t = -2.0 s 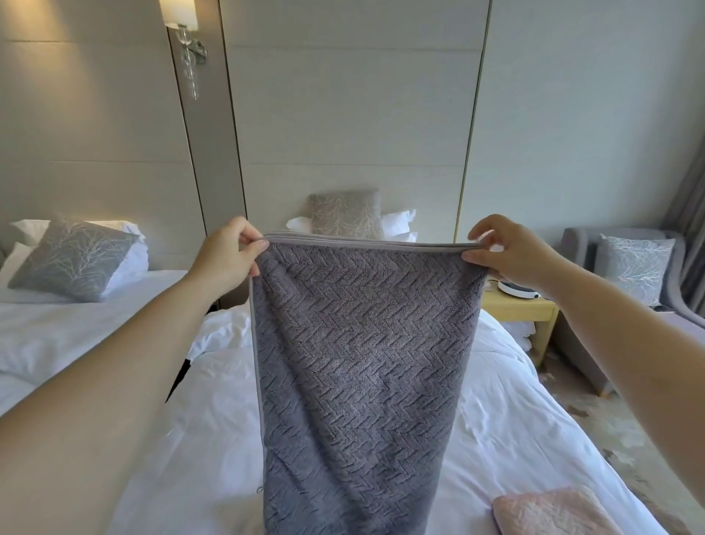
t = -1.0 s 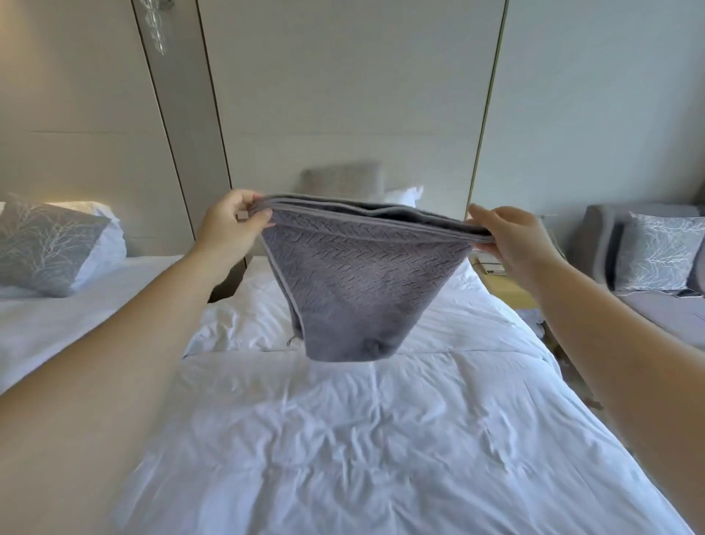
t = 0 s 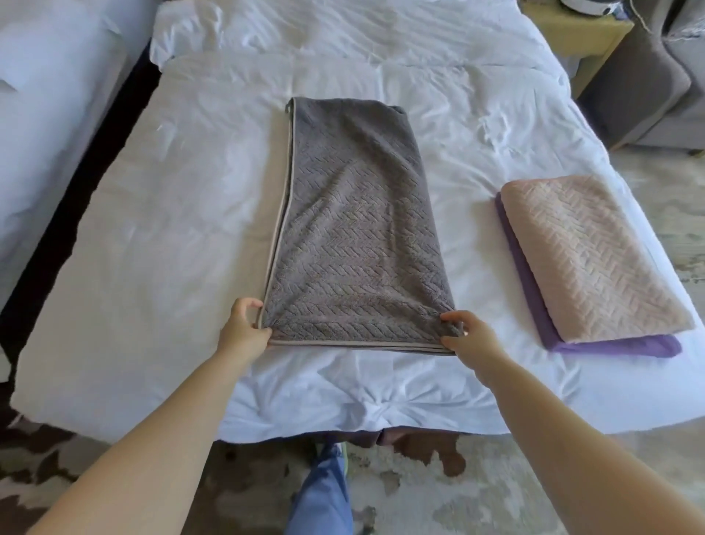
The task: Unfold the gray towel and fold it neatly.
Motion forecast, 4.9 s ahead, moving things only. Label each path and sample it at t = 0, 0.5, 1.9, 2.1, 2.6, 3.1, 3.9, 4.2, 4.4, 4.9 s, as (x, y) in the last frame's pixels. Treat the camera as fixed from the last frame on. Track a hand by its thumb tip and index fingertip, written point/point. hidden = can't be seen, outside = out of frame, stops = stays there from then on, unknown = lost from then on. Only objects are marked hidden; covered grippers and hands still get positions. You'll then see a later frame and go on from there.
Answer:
gray towel: (355, 221) (355, 273) (351, 240) (352, 234) (353, 223) (354, 230) (353, 215) (353, 221) (353, 225) (356, 206)
left hand: (267, 331)/(261, 307) (271, 391)/(244, 350) (314, 188)/(284, 172) (301, 148)/(265, 140) (314, 130)/(310, 129) (309, 146)/(301, 142) (298, 131)/(297, 137) (299, 131)/(298, 136) (299, 130)/(297, 136) (295, 116)/(296, 118)
right hand: (445, 339)/(442, 318) (449, 397)/(447, 375) (389, 191)/(396, 176) (398, 152)/(401, 139) (390, 143)/(387, 141) (403, 132)/(403, 136) (401, 112)/(395, 122) (396, 124)/(410, 135) (401, 145)/(403, 146) (416, 103)/(413, 108)

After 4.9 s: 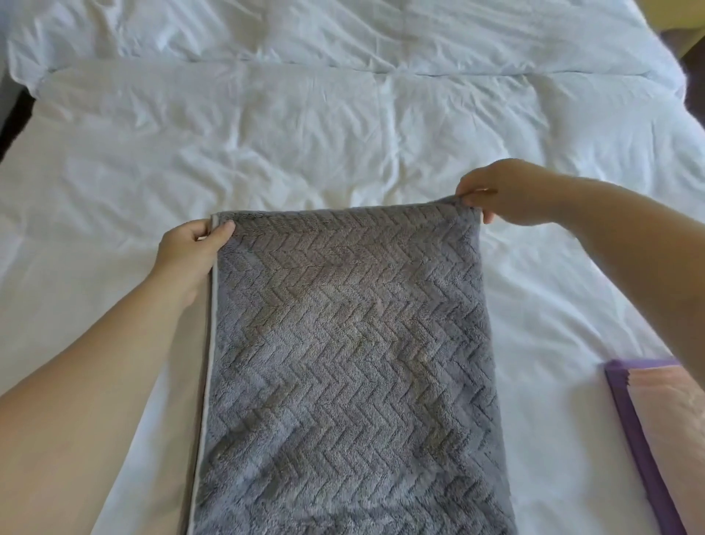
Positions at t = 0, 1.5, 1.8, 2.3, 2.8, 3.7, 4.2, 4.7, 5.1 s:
gray towel: (350, 408) (350, 403) (349, 422) (350, 483) outside outside (349, 465) (352, 432) (346, 417)
left hand: (233, 220)/(235, 225) (275, 255)/(257, 222) (303, 335)/(294, 291) (271, 516)/(272, 448) outside outside (202, 464)/(198, 456) (236, 446)/(214, 405) (331, 532)/(314, 456)
right hand: (463, 198)/(459, 210) (405, 257)/(430, 225) (383, 337)/(395, 294) (420, 524)/(430, 456) outside outside (514, 467)/(533, 478) (480, 398)/(485, 387) (403, 487)/(412, 416)

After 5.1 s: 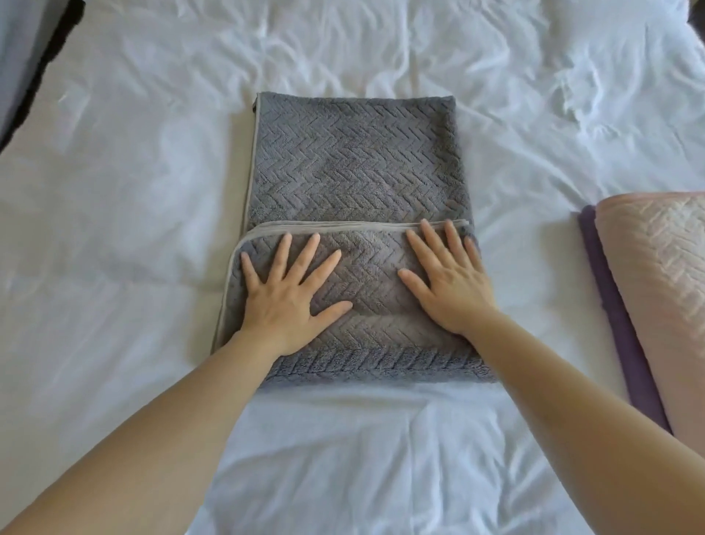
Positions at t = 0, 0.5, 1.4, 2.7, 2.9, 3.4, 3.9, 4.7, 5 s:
gray towel: (358, 243) (359, 248) (368, 201) (357, 194) (357, 201) (357, 198) (390, 193) outside outside
left hand: (345, 299)/(332, 248) (279, 393)/(276, 309) (206, 118)/(229, 140) (338, 177)/(323, 136) (335, 182)/(310, 143) (321, 180)/(287, 139) (294, 141)/(281, 165) outside outside
right hand: (403, 269)/(413, 228) (449, 397)/(447, 302) (536, 138)/(526, 152) (393, 168)/(407, 128) (398, 179)/(417, 139) (416, 173)/(441, 133) (507, 178)/(530, 157) outside outside

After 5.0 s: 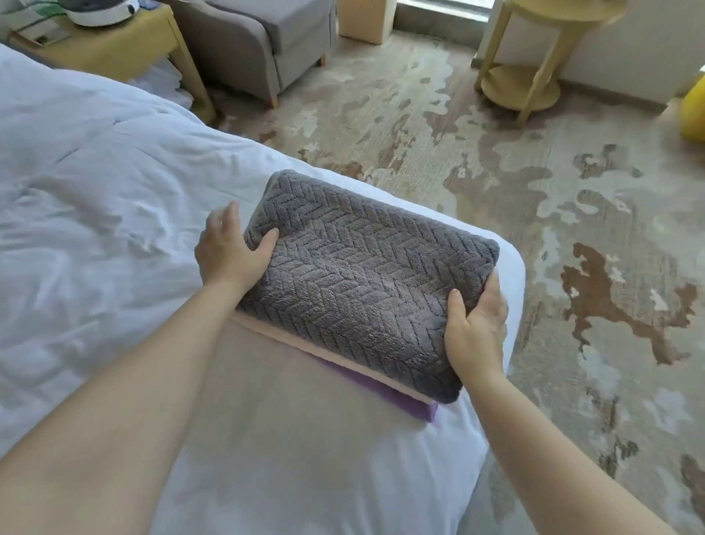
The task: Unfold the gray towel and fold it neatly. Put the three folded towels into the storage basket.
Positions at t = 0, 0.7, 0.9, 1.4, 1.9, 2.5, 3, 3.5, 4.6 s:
gray towel: (367, 287) (354, 289) (354, 289) (356, 288) (357, 293) (356, 287) (437, 324) outside outside
pink towel: (325, 354) (325, 354) (325, 354) (325, 354) (325, 354) (348, 362) outside outside outside
purple towel: (394, 397) (394, 397) (394, 397) (394, 397) (394, 397) (404, 401) (546, 514) outside outside
left hand: (274, 231)/(239, 207) (350, 273)/(350, 230) (351, 274)/(352, 233) (334, 256)/(327, 209) (296, 248)/(283, 226) (289, 240)/(283, 256) (291, 266)/(284, 292) (637, 130)/(534, 191) outside
right hand: (457, 289)/(496, 265) (372, 290)/(402, 249) (372, 292)/(402, 252) (405, 280)/(450, 250) (412, 282)/(468, 266) (430, 279)/(438, 292) (588, 278)/(574, 285) outside outside

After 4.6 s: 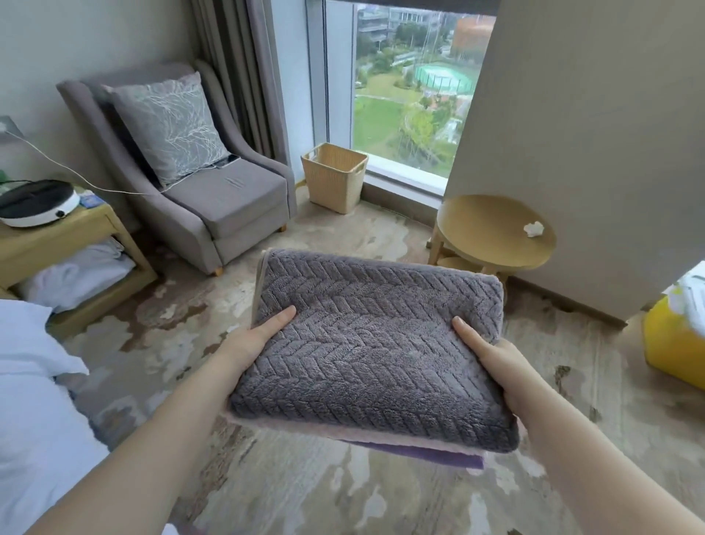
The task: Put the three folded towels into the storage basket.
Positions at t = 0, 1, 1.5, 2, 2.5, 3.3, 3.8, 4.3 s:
gray towel: (377, 349) (345, 146) (329, 108) (337, 78) (339, 93) (336, 152) (336, 162) (337, 176)
pink towel: (347, 435) (340, 135) (317, 92) (327, 62) (321, 77) (322, 128) (323, 154) (325, 169)
purple towel: (424, 454) (367, 171) (342, 128) (348, 93) (341, 110) (341, 155) (340, 180) hidden
left hand: (295, 306)/(285, 321) (309, 122)/(302, 144) (301, 89)/(297, 105) (315, 61)/(311, 80) (324, 78)/(321, 92) (325, 140)/(322, 148) (325, 152)/(323, 158) (328, 167)/(323, 173)
right hand: (453, 322)/(450, 335) (377, 130)/(380, 144) (356, 100)/(359, 110) (360, 71)/(362, 80) (357, 91)/(359, 97) (353, 153)/(356, 157) (352, 159)/(357, 163) (350, 174)/(353, 179)

